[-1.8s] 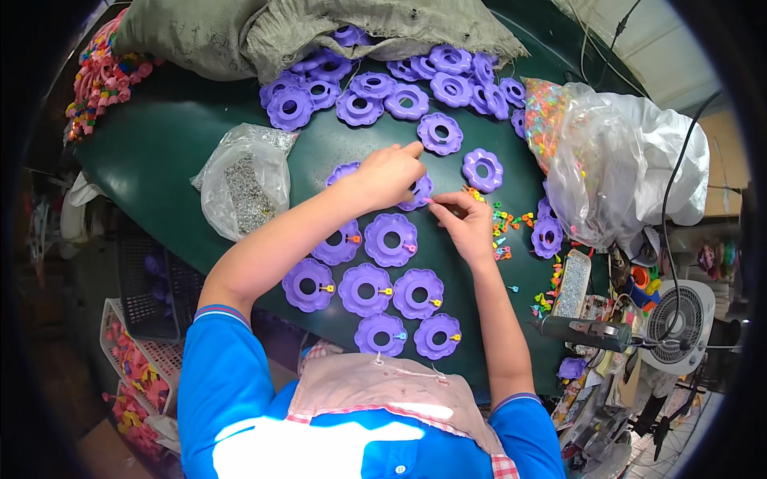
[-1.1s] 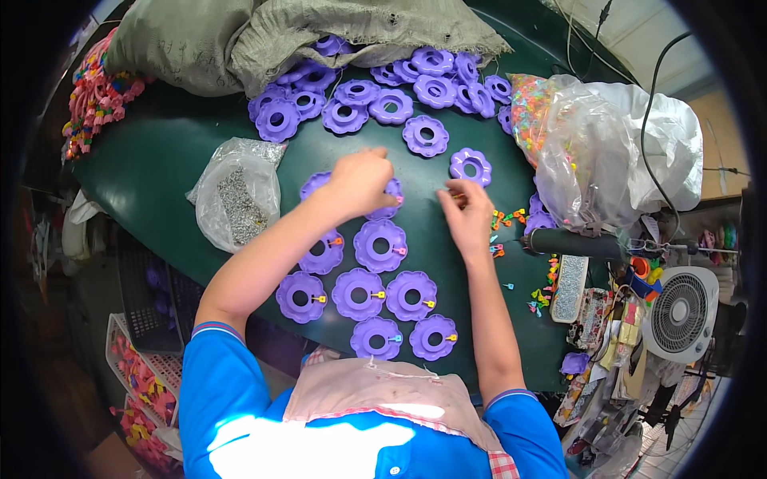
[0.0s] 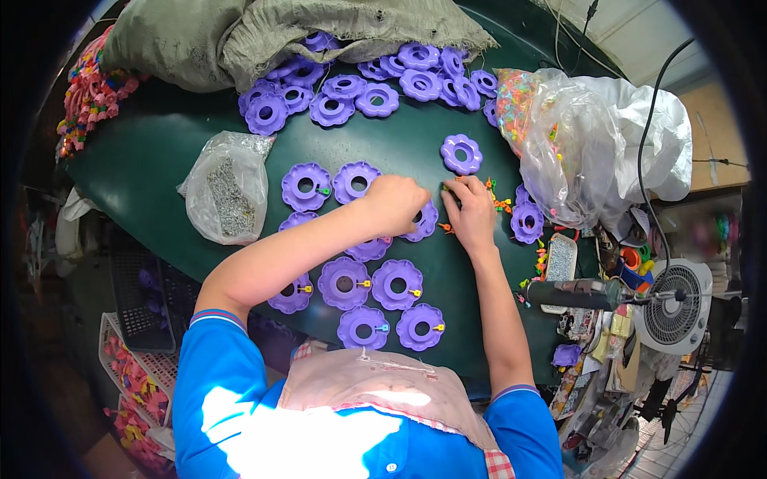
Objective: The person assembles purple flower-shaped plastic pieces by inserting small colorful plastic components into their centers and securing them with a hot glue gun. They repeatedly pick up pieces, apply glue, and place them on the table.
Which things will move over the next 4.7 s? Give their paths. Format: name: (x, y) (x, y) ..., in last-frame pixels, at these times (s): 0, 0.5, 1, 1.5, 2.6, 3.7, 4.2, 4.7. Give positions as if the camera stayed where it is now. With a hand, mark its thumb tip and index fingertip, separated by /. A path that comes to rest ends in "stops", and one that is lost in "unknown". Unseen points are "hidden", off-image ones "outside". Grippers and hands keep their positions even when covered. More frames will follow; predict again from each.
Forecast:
black electric screwdriver: (575, 293) (575, 293) (575, 293) (575, 293) (563, 282) (521, 310) (503, 307) (520, 262)
small yellow plastic pin: hidden (446, 226) (457, 216) (431, 217) (425, 214) stops
left hand: (409, 229)/(408, 205) (408, 234)/(409, 213) (403, 236)/(404, 215) (403, 238)/(404, 213) (245, 203)/(240, 199) (355, 263)/(351, 253) (386, 280)/(383, 270) (407, 245)/(403, 237)
right hand: (446, 193)/(451, 184) (454, 222)/(450, 216) (461, 215)/(461, 211) (426, 221)/(433, 219) (516, 277)/(543, 244) (471, 308)/(503, 265) (449, 304)/(486, 268) (465, 233)/(501, 208)

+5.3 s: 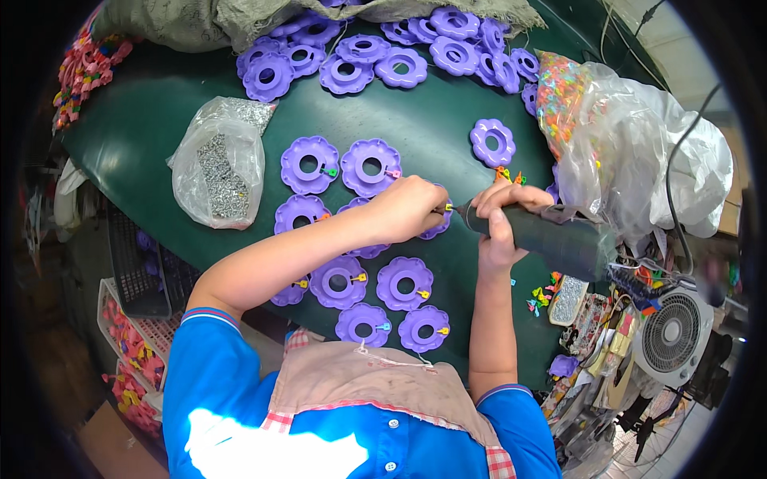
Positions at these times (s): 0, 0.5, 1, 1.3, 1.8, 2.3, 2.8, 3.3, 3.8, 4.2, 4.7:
black electric screwdriver: (545, 238) (553, 276) (536, 262) (524, 233) (492, 175) (522, 210) (424, 241) (421, 163) (408, 164) (438, 208) (417, 231)
left hand: (439, 216)/(434, 212) (418, 236)/(418, 227) (403, 229)/(392, 221) (392, 214)/(379, 209) (392, 164)/(397, 166) (394, 210)/(393, 200) (331, 230)/(314, 214) (223, 178)/(215, 174) (334, 163)/(333, 159) (335, 212)/(330, 202) (319, 220)/(311, 214)
right hand: (489, 210)/(514, 188) (499, 257)/(541, 214) (474, 243)/(518, 192) (449, 205)/(494, 160) (416, 157)/(447, 133) (463, 201)/(503, 137) (343, 241)/(384, 173) (349, 151)/(379, 104) (332, 156)/(354, 126) (371, 202)/(400, 130) (336, 224)/(367, 176)

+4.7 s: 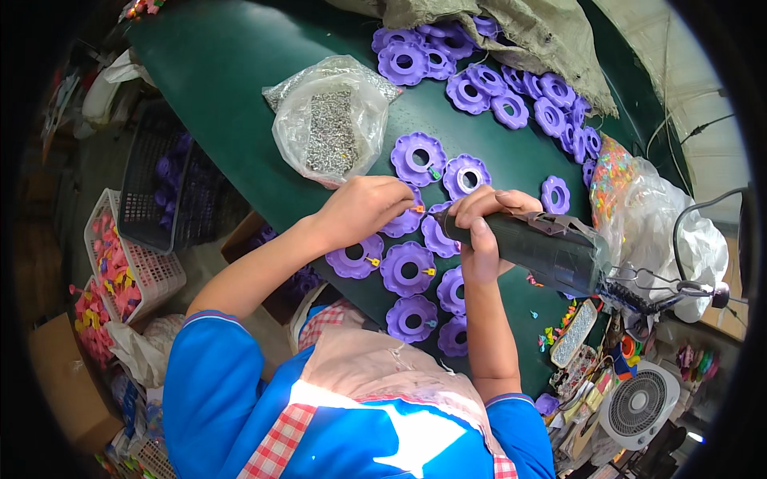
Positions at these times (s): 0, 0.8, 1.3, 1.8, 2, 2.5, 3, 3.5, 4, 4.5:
black electric screwdriver: (530, 245) (561, 320) (561, 333) (546, 296) (563, 291) (546, 336) (489, 305) (460, 297) (524, 342) (537, 359)
left hand: (412, 210)/(405, 202) (452, 272)/(444, 262) (462, 277)/(459, 267) (464, 232)/(459, 235) (469, 248)/(458, 245) (430, 279)/(425, 270) (329, 142)/(324, 136) (370, 259)/(372, 252) (402, 302)/(401, 292) (430, 304)/(425, 298)
right hand: (466, 219)/(507, 192) (529, 299)/(566, 271) (516, 300)/(553, 277) (497, 264)/(527, 252) (527, 272)/(558, 244) (506, 318)/(541, 283) (422, 287)/(463, 253) (391, 280)/(412, 259) (486, 340)/(521, 295) (492, 342)/(532, 314)

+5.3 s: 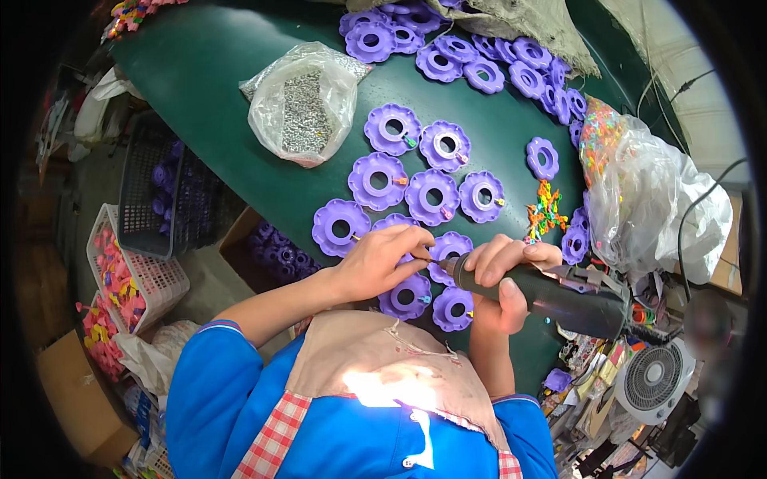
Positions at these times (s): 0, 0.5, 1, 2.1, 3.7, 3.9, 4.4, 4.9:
black electric screwdriver: (549, 296) (560, 313) (556, 326) (559, 374) (547, 391) (542, 374) (588, 346) (599, 323)
purple flower-shaped plastic piece: (392, 129) (392, 129) (392, 129) (392, 129) (392, 129) (392, 129) (392, 129) (316, 175)
purple flower-shaped plastic piece: (378, 181) (378, 181) (378, 181) (378, 181) (378, 181) (378, 181) (378, 181) (282, 218)
purple flower-shaped plastic piece: (431, 196) (431, 196) (431, 196) (431, 196) (431, 196) (431, 196) (431, 196) (348, 222)
purple flower-shaped plastic piece: (342, 228) (342, 228) (342, 228) (342, 228) (342, 228) (342, 228) (342, 228) (263, 259)
purple flower-shaped plastic piece: (395, 231) (395, 231) (395, 231) (395, 231) (395, 231) (395, 231) (361, 251) (328, 270)
purple flower-shaped plastic piece: (451, 256) (451, 256) (451, 256) (451, 256) (451, 256) (451, 256) (451, 256) (384, 257)
purple flower-shaped plastic piece: (405, 296) (405, 296) (405, 296) (405, 296) (405, 296) (405, 296) (405, 296) (365, 302)
purple flower-shaped plastic piece: (454, 309) (454, 309) (454, 309) (454, 309) (457, 309) (452, 307) (423, 248) hidden
left hand: (422, 266)/(428, 244) (317, 133)/(308, 122) (433, 246)/(437, 237) (448, 303)/(452, 297) (455, 333)/(477, 312) (440, 324)/(464, 304) (425, 277)/(442, 233) (346, 268)/(346, 226)
right hand: (500, 284)/(532, 244) (524, 293)/(558, 264) (515, 297)/(550, 280) (534, 366)/(569, 335) (512, 364)/(547, 349) (501, 341)/(532, 333) (566, 341)/(598, 337) (368, 313)/(356, 270)

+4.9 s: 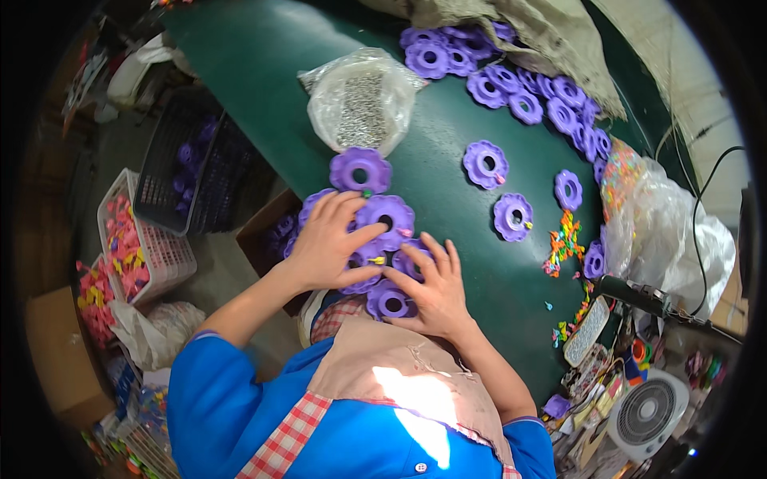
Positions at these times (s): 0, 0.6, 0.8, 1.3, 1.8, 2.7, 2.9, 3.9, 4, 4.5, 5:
purple flower-shaped plastic piece: (513, 217) (505, 208) (419, 228) hidden hidden hidden hidden hidden hidden hidden hidden
purple flower-shaped plastic piece: (485, 164) (487, 164) (411, 212) hidden hidden hidden hidden hidden hidden hidden hidden
purple flower-shaped plastic piece: hidden hidden hidden hidden hidden (506, 262) (498, 263) (473, 278) (470, 282) (469, 288) (466, 288)
purple flower-shaped plastic piece: hidden hidden hidden hidden hidden (487, 228) (451, 247) (431, 226) stops
purple flower-shaped plastic piece: hidden hidden hidden hidden (513, 117) (488, 147) stops
purple flower-shaped plastic piece: hidden hidden hidden hidden (492, 135) (479, 166) stops
purple flower-shaped plastic piece: hidden hidden hidden hidden (466, 84) (440, 120) stops
purple flower-shaped plastic piece: hidden hidden hidden hidden (531, 170) (533, 192) stops
small blue plastic pin: hidden hidden hidden hidden hidden hidden hidden hidden hidden (524, 255) (491, 297)
left hand: (375, 268)/(382, 226) (265, 254)/(261, 247) (238, 212)/(236, 209) (360, 112)/(370, 101) (498, 147)/(524, 106) (460, 240)/(514, 207) (417, 254)/(450, 250) (455, 292)/(481, 274) (452, 295)/(481, 279) (451, 301)/(479, 288) (446, 298)/(473, 283)
right hand: (389, 315)/(385, 271) (476, 207)/(489, 167) (423, 246)/(423, 217) (396, 203)/(405, 171) (561, 149)/(570, 147) (479, 255)/(493, 223) (534, 273)/(555, 262) (517, 251)/(526, 246) (517, 252)/(524, 246) (520, 258)/(524, 246) (493, 303)/(494, 294)

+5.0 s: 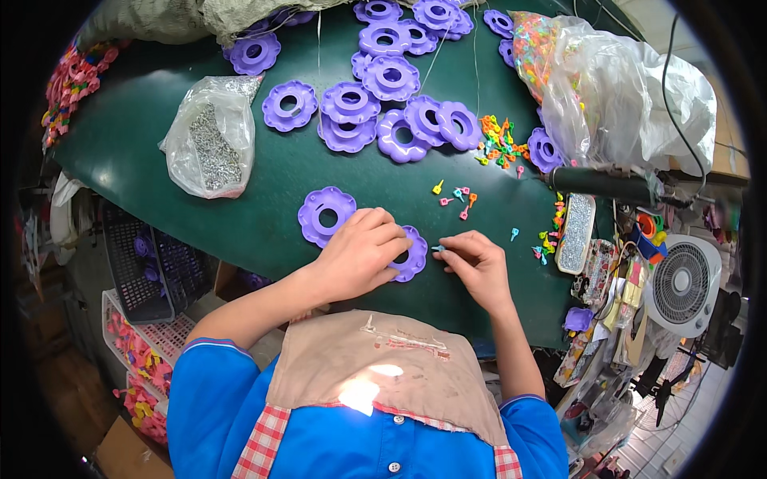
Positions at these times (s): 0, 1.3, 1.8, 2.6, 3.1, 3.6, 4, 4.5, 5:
purple flower-shaped plastic piece: (403, 254) (414, 285) stops
purple flower-shaped plastic piece: (327, 216) (346, 241) (353, 237) (346, 254) stops
purple flower-shaped plastic piece: (349, 102) (349, 102) (349, 102) (349, 102) (302, 203) (291, 205) (294, 204) (292, 204) (288, 211)
small blue plastic pin: (437, 249) (435, 292) stops
small pink plastic pin: (445, 201) (434, 215) (380, 233) (369, 255) stops
small yellow plastic pin: (437, 187) (437, 187) (437, 187) (398, 175) (369, 186) (307, 194) (304, 196) (304, 202) (310, 206)
left hand: (391, 271)/(407, 246) (341, 235)/(358, 223) (349, 259)/(360, 226) (367, 113)/(359, 89) (295, 218)/(317, 192) (290, 225)/(298, 191) (294, 222)/(297, 194) (292, 226)/(296, 198) (307, 166)/(321, 141)
right hand: (446, 253)/(441, 243) (428, 214)/(432, 210) (394, 233)/(390, 227) (401, 181)/(403, 172) (375, 189)/(369, 184) (324, 199)/(316, 193) (323, 203)/(315, 196) (337, 210)/(314, 202) (353, 170)/(338, 143)

